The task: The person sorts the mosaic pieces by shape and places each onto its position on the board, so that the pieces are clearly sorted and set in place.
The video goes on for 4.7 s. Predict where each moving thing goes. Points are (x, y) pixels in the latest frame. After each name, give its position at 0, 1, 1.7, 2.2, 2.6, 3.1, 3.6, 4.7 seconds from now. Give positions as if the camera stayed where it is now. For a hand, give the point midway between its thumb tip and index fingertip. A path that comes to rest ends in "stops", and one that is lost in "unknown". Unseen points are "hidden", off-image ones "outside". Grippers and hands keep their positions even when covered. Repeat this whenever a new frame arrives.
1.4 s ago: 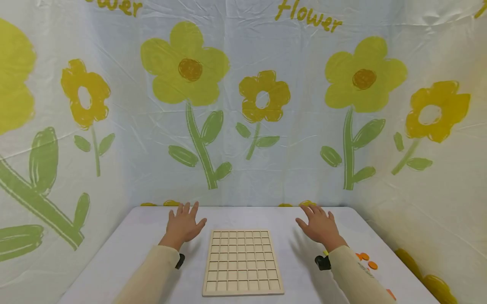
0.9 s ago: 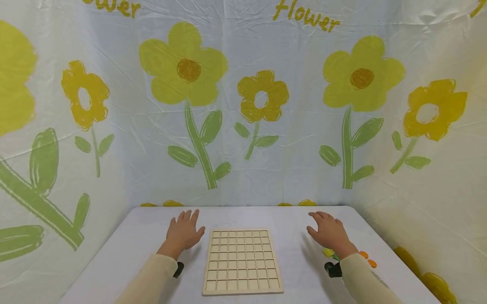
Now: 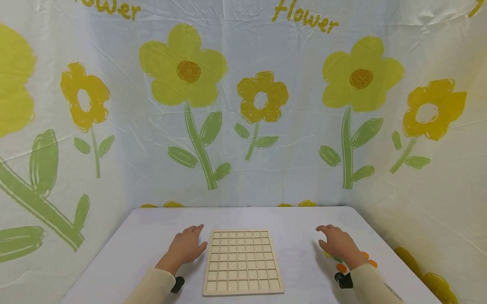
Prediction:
yellow square tile: (328, 254) (328, 254) (326, 252) (323, 250) (312, 247) (297, 245) (286, 244) (269, 246)
left hand: (204, 236) (207, 250) (208, 255) stops
right hand: (321, 239) (328, 254) (329, 257) (324, 255) (313, 251) (297, 250) (286, 248) (269, 249)

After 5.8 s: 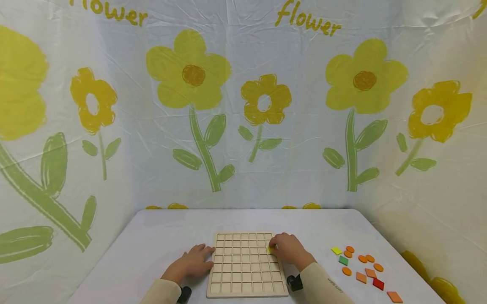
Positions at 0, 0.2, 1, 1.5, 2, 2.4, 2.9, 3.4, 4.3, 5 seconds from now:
yellow square tile: (336, 251) (336, 251) (336, 251) (336, 251) (336, 251) (336, 251) (336, 251) (335, 250) (329, 249) (310, 244)
right hand: (272, 252) (273, 251) (299, 248) (314, 248) (326, 249) (334, 250) (338, 252) (338, 252) (332, 252) (313, 249)

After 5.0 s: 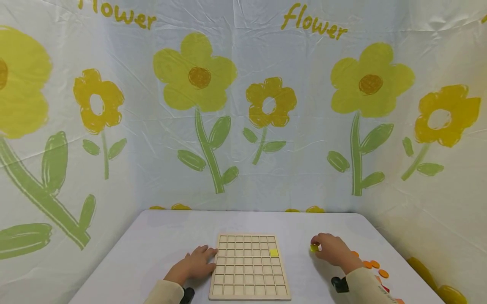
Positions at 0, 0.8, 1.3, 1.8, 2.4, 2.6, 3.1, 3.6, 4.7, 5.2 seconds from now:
yellow square tile: (314, 248) (295, 246) (286, 247) (278, 249) (271, 250) (269, 251) (266, 252) stops
right hand: (316, 253) (297, 251) (286, 251) (279, 252) (272, 253) (270, 253) (267, 254) (266, 255) (273, 254) (286, 254)

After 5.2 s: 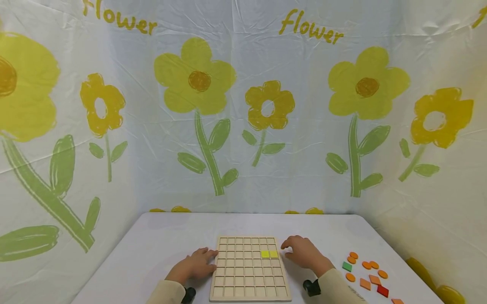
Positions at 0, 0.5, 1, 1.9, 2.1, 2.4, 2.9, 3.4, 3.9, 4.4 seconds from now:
green square tile: (347, 266) (347, 266) (347, 266) (347, 266) (347, 266) (347, 266) (347, 266) (346, 265) (346, 264) (339, 259)
right hand: (286, 255) (296, 256) (308, 259) (329, 262) (334, 263) (338, 264) (344, 266) (346, 269) (346, 270) (339, 265)

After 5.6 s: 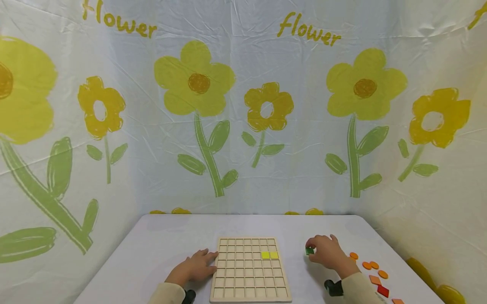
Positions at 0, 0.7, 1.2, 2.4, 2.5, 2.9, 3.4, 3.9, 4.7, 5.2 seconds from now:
green square tile: (310, 251) (293, 249) (282, 248) (262, 252) (260, 252) (257, 253) stops
right hand: (311, 257) (294, 253) (282, 253) (262, 256) (261, 256) (258, 257) (257, 257) (257, 257) (260, 258) (275, 260)

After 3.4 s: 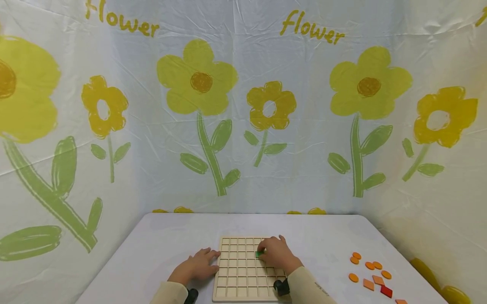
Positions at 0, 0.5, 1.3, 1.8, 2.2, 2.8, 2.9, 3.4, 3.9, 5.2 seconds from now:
right hand: (259, 257) (259, 257) (262, 258) (278, 260) (291, 263) (312, 271) (316, 273) (331, 275) (349, 277) (368, 290)

